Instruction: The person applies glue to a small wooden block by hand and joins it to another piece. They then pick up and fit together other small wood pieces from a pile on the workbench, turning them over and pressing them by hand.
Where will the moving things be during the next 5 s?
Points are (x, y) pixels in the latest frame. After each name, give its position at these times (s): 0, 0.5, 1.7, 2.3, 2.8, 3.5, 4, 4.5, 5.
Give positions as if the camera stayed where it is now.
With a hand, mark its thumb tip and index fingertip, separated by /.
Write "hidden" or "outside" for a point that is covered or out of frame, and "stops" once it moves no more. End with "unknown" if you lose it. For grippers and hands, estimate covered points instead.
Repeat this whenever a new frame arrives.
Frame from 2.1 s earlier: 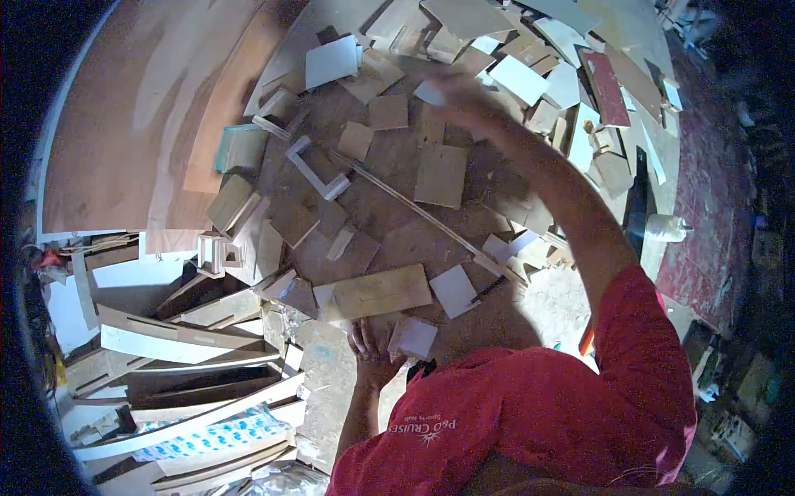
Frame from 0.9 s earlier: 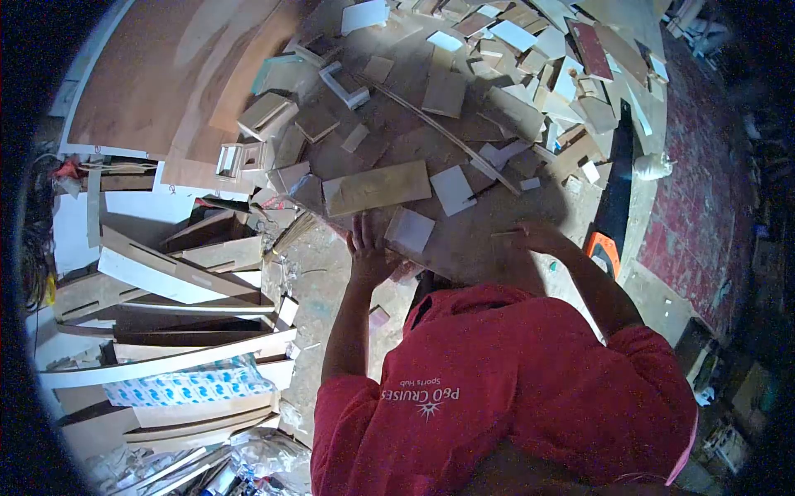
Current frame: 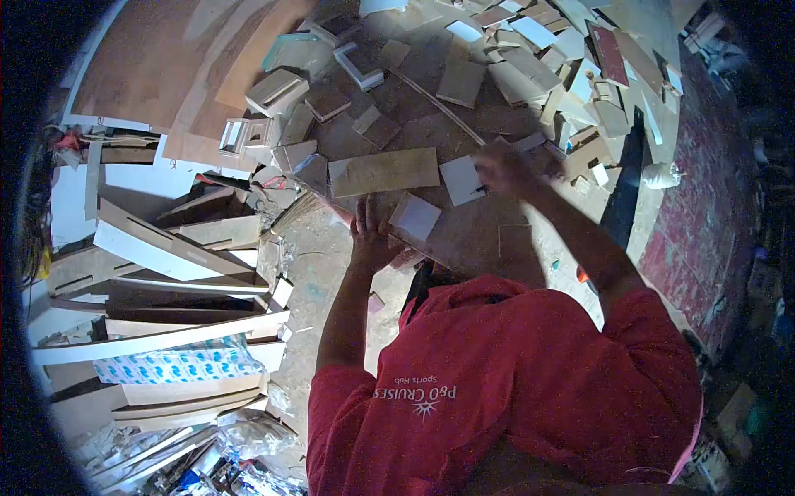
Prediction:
small white-faced wood piece: hidden hidden (504, 143) (504, 170) (433, 195) (439, 189) (445, 195) (434, 199) (495, 196)
long thin wooden strip: (447, 112) (448, 112) (450, 112) (466, 114) stops
right hand: (479, 176)/(475, 160) (510, 194)/(507, 176) (508, 154)/(522, 151) (512, 175)/(521, 166) (438, 199)/(435, 188) (444, 199)/(441, 181) (440, 208)/(450, 193) (432, 203)/(418, 192) (492, 203)/(497, 195)

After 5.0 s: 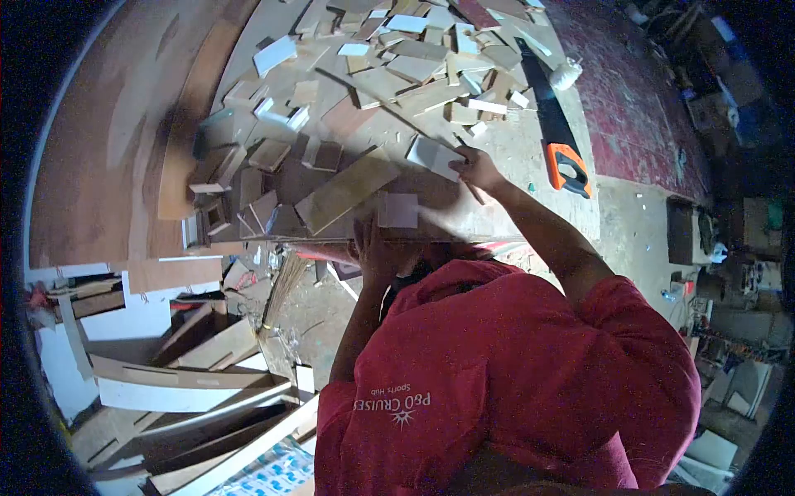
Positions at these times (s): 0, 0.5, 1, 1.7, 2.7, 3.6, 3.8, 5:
white-faced wooden block: (399, 210) (399, 210) (399, 210) (399, 210) (399, 210) (392, 208) (391, 204) (409, 183)
small white-faced wood piece: (448, 161) (464, 143) (477, 128) stops
small brown wood block: hidden hidden (412, 172) (402, 185) (404, 186) (404, 124) stops
left hand: (409, 244)/(374, 215) (403, 241)/(370, 220) (415, 236)/(375, 216) (416, 236)/(377, 215) (419, 236)/(375, 214) (413, 229)/(368, 214) (409, 229)/(366, 207) (427, 210)/(382, 180)
right hand: (450, 165)/(450, 158) (462, 117)/(455, 108) (412, 171)/(418, 160) (398, 191)/(408, 183) (405, 195)/(409, 186) (419, 200)/(396, 180) (423, 214)/(392, 165) (425, 204)/(413, 131)

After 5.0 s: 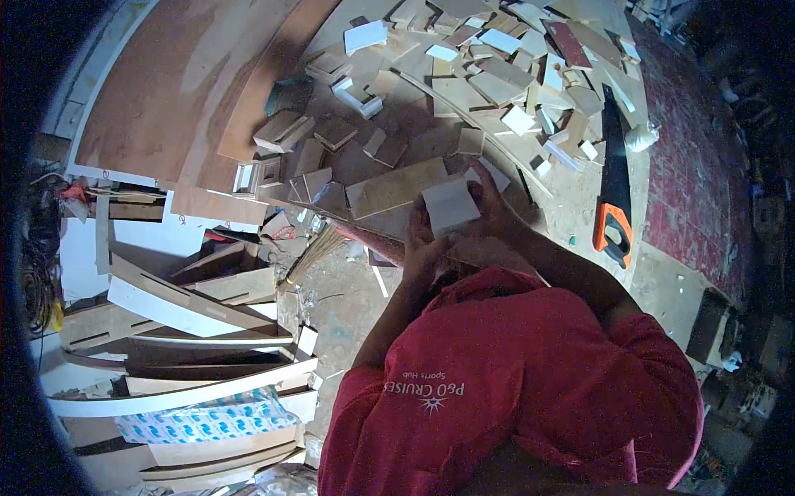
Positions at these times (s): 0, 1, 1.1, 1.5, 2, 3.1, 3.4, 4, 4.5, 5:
white-faced wooden block: (451, 206) (447, 202) (452, 205) (455, 208) (463, 200) (444, 196) (430, 198) (400, 164) (385, 77) (365, 53)
left hand: (459, 237)/(429, 194) (441, 213)/(425, 172) (447, 212)/(432, 171) (440, 207)/(439, 182) (459, 215)/(449, 185) (434, 221)/(437, 202) (421, 223)/(425, 203) (394, 185)/(395, 169) (389, 88)/(390, 82) (383, 63)/(356, 60)
right hand: (457, 233)/(471, 157) (485, 216)/(477, 192) (482, 216)/(473, 191) (486, 208)/(477, 193) (481, 221)/(469, 201) (494, 201)/(481, 193) (501, 217)/(498, 214) (503, 205)/(500, 208) (504, 211)/(506, 216) (504, 204)/(502, 208)

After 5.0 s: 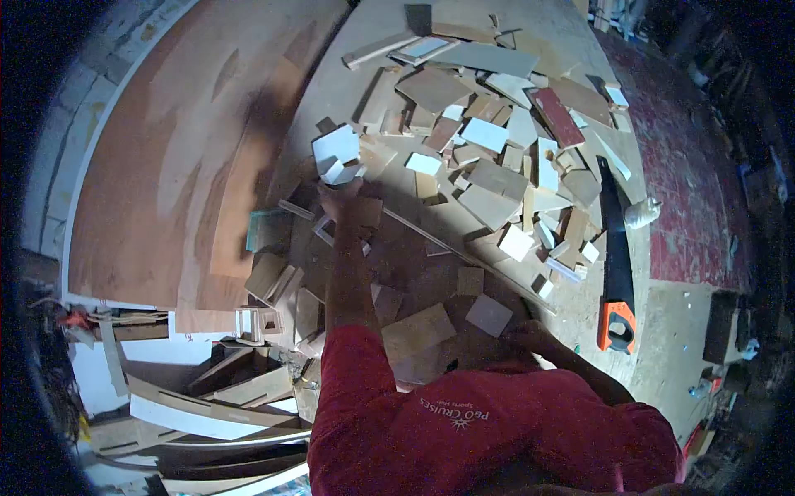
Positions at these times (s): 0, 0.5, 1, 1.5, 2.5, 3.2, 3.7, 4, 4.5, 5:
white-faced wooden block: (339, 171) (348, 182) stops
brown square plywood piece: hidden hidden (540, 355) (540, 355) (545, 344) (568, 348) (582, 360) (565, 374) (497, 421) (489, 433)
narrow white-faced wood strip: (563, 270) (563, 270) (563, 270) (563, 270) (569, 308) (560, 302) stops
left hand: (361, 183)/(331, 180) (363, 187)/(317, 175) (438, 298)/(395, 267) (505, 379)/(500, 351) (547, 355)/(535, 337) (557, 358)/(561, 352) (587, 378)/(570, 349) (572, 376)/(564, 354) (497, 416)/(499, 398) (487, 431)/(492, 398)
right hand: (508, 337)/(506, 337) (509, 339)/(508, 333) (533, 306)/(538, 300) (550, 310)/(545, 299) (581, 321)/(579, 304) (578, 339)/(573, 326) (584, 353)/(576, 338) (573, 375)/(559, 370) (526, 356)/(520, 345) (505, 423)/(501, 417)

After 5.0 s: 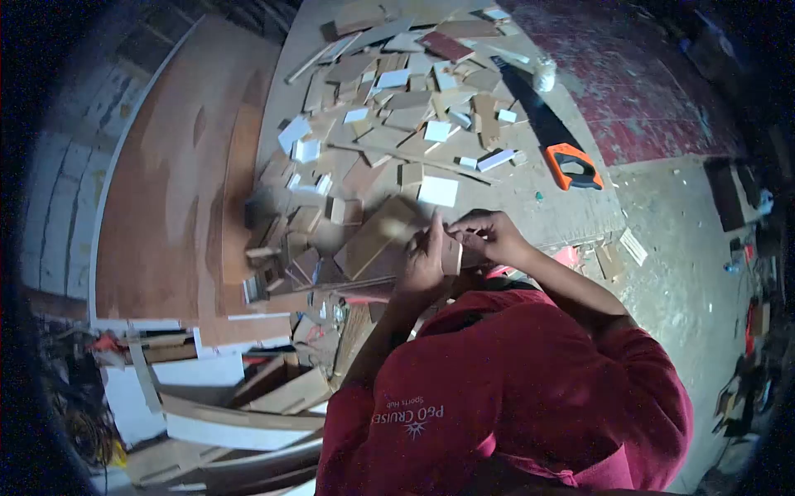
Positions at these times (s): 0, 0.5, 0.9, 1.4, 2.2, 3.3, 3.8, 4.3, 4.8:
brown square plywood piece: (450, 254) (453, 226) (449, 197) (476, 179) (481, 167) (483, 166) (485, 162) (483, 152) (490, 147)
left hand: (456, 265)/(430, 211) (472, 248)/(411, 196) (418, 184)/(441, 167) (443, 164)/(471, 156) (447, 150)/(475, 143) (459, 152)/(479, 140) (462, 149)/(477, 136) (461, 138)/(480, 125) (455, 131)/(484, 118)
right hand: (460, 239)/(452, 231) (478, 235)/(473, 232) (472, 223)/(470, 212) (499, 209)/(498, 190) (506, 201)/(503, 182) (506, 199)/(498, 176) (508, 191)/(501, 173) (507, 185)/(502, 171) (508, 182)/(506, 128)

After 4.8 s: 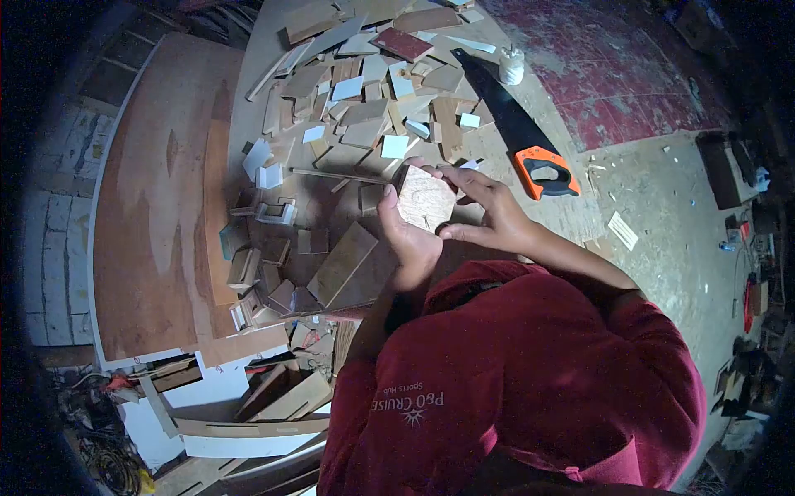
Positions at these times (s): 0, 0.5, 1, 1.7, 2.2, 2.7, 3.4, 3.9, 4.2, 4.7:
brown square plywood piece: (425, 200) (424, 194) (425, 188) (421, 189) (419, 187) (419, 182) (424, 187) (427, 183) (435, 175) (437, 172)
left hand: (383, 187)/(420, 159) (376, 179)/(421, 152) (380, 175)/(425, 151) (379, 178)/(418, 152) (390, 184)/(411, 155) (417, 180)/(426, 163) (433, 189)/(422, 168) (399, 159)/(428, 147) (422, 170)/(424, 154) (425, 173)/(421, 152)
right hand: (448, 237)/(445, 170) (447, 236)/(443, 157) (448, 221)/(449, 154) (446, 221)/(439, 155) (441, 216)/(433, 162) (445, 218)/(439, 172) (446, 216)/(439, 181) (448, 191)/(446, 170) (453, 180)/(443, 175) (454, 173)/(451, 176)

